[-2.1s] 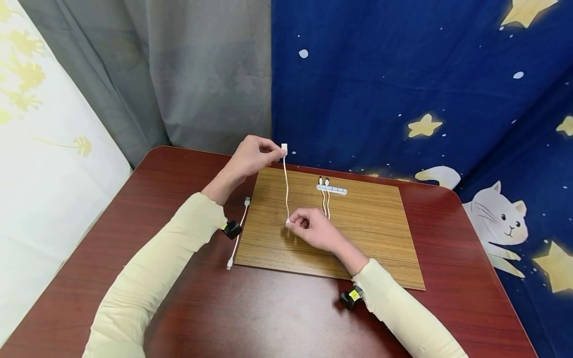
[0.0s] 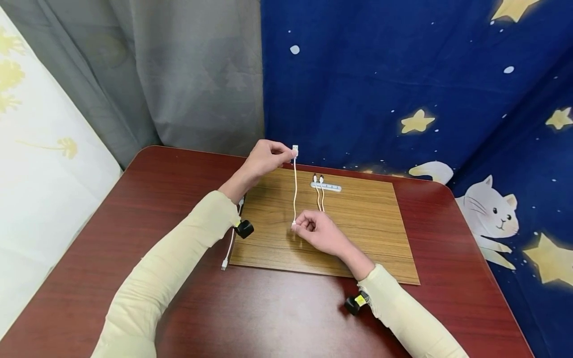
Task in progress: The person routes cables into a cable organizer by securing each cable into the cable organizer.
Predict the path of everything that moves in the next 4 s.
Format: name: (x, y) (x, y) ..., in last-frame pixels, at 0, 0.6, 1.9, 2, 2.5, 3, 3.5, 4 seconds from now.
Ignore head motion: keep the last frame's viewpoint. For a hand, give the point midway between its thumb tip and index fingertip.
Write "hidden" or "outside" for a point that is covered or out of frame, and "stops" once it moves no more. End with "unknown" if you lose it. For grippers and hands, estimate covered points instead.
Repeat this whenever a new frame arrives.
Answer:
short white USB cable: (296, 188) (297, 188) (307, 189) (307, 188) (311, 189) (314, 189) stops
left hand: (289, 156) (290, 156) (300, 157) (301, 156) (305, 157) (307, 157) (310, 157) (312, 158)
right hand: (289, 230) (290, 231) (299, 231) (299, 231) (303, 231) (306, 231) stops

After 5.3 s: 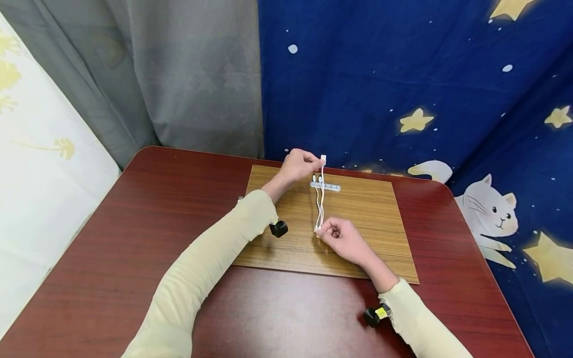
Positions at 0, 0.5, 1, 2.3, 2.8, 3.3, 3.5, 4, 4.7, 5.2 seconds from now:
left hand: (317, 165) (318, 169) (317, 171) (320, 173) (320, 176) (322, 178) stops

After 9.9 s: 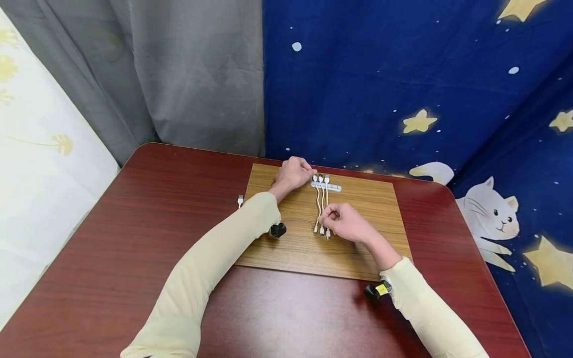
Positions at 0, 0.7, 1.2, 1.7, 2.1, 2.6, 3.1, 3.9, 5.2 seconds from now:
short white USB cable: (240, 204) (240, 204) (240, 204) (240, 204) (240, 204) (240, 204) (232, 232) (232, 232) (226, 214)
left hand: (308, 172) (298, 173) (287, 171) (267, 171) (252, 178) (233, 193) (231, 200) (232, 198) (223, 181)
right hand: (317, 223) (310, 224) (307, 227) (307, 226) (309, 226) (309, 226) (307, 226) (305, 227) (295, 228)

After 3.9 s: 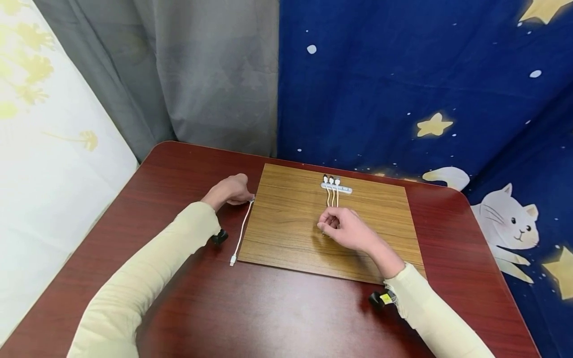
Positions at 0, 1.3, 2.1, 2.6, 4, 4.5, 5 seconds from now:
short white USB cable: (243, 230) (233, 214) (236, 189) (233, 188) (242, 184) (254, 183) (265, 182)
left hand: (244, 197) (235, 180) (240, 164) (238, 159) (242, 154) (252, 148) (261, 148)
right hand: (314, 227) (304, 228) (293, 226) (281, 218) (240, 216) (249, 219) (257, 220)

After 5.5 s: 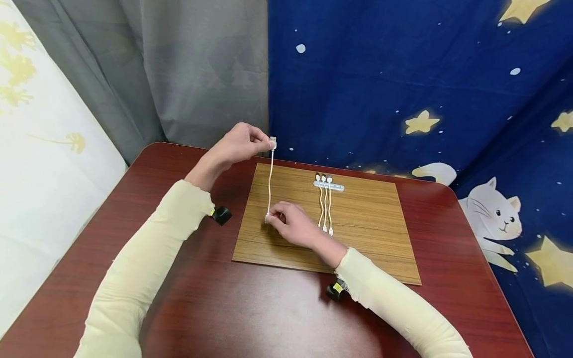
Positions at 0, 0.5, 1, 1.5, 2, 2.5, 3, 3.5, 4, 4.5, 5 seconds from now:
short white USB cable: (269, 180) (275, 179) (282, 180) (288, 180) (293, 181) (298, 181) (305, 183) (306, 184) (307, 186) (310, 188) (316, 189)
left hand: (265, 147) (270, 146) (276, 146) (281, 145) (286, 146) (294, 147) (300, 149) (300, 150) (302, 153) (305, 155) (312, 156)
right hand: (261, 221) (267, 221) (277, 222) (282, 223) (286, 223) (291, 224) (296, 225) (299, 226) (300, 229) (302, 230) (308, 230)

